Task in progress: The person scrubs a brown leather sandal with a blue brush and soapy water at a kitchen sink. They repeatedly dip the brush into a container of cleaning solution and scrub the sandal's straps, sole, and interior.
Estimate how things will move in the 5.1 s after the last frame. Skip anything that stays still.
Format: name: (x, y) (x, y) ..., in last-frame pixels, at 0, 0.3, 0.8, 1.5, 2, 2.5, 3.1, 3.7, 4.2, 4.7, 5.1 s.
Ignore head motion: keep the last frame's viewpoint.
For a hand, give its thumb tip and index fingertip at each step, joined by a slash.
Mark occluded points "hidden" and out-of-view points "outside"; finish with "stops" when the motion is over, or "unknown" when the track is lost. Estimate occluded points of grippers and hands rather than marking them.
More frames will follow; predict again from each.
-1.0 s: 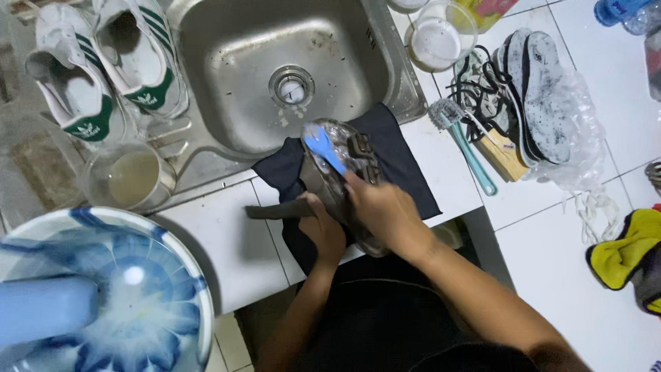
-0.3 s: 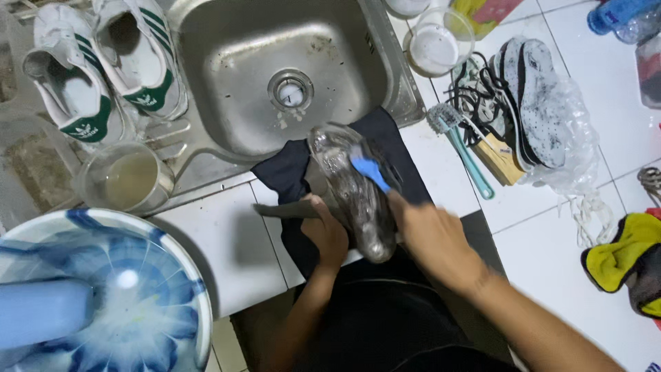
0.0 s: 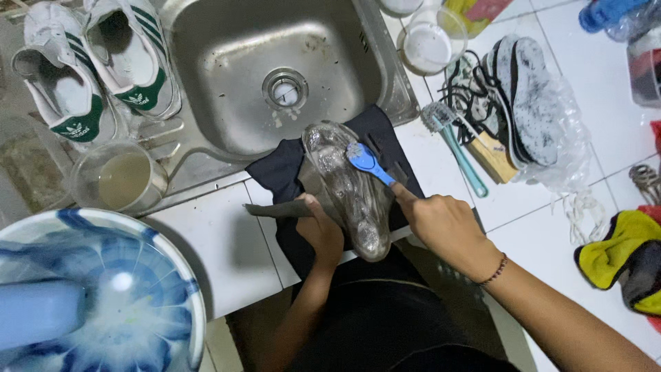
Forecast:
brown leather sandal: (348, 190) (348, 187) (357, 181) (351, 182) (353, 176) (354, 174) (354, 172) (358, 171) stops
blue scrub brush: (383, 177) (376, 164) (375, 157) (350, 150) (320, 154) (329, 166) (322, 153) (384, 173) (427, 247) (394, 188) (370, 168)
left hand: (302, 196)/(315, 199) (306, 195)/(317, 194) (272, 165)/(251, 154) (279, 107)/(311, 115) (266, 108)/(306, 113) (269, 106)/(312, 118) (303, 109)/(324, 117) (333, 117)/(325, 118) (332, 113)/(325, 121) (333, 116)/(323, 121) (326, 112)/(322, 119)
right hand: (412, 205)/(402, 198) (394, 189)/(383, 175) (395, 188)/(389, 170) (360, 180)/(374, 202) (347, 184)/(362, 199) (353, 196)/(364, 199) (347, 183)/(358, 196) (399, 201)/(399, 204) (450, 271)/(444, 225) (413, 227)/(406, 208) (378, 193)/(377, 197)

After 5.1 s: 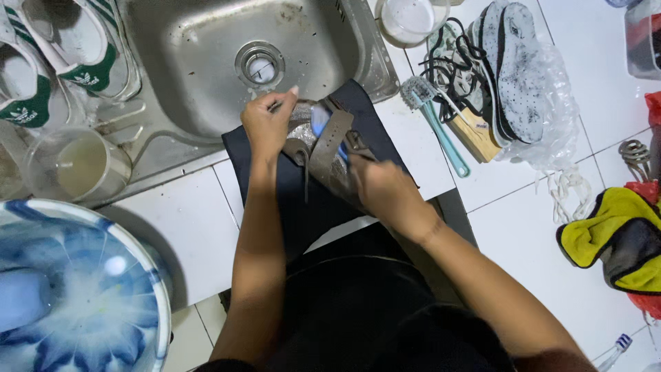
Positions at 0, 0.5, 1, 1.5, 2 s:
blue scrub brush: (341, 152) (342, 177) (344, 174) (361, 191) (397, 212)
right hand: (349, 178)/(350, 182) (363, 191)/(368, 205) (375, 205)/(357, 183) (393, 212)/(382, 210) (424, 246)/(417, 215)

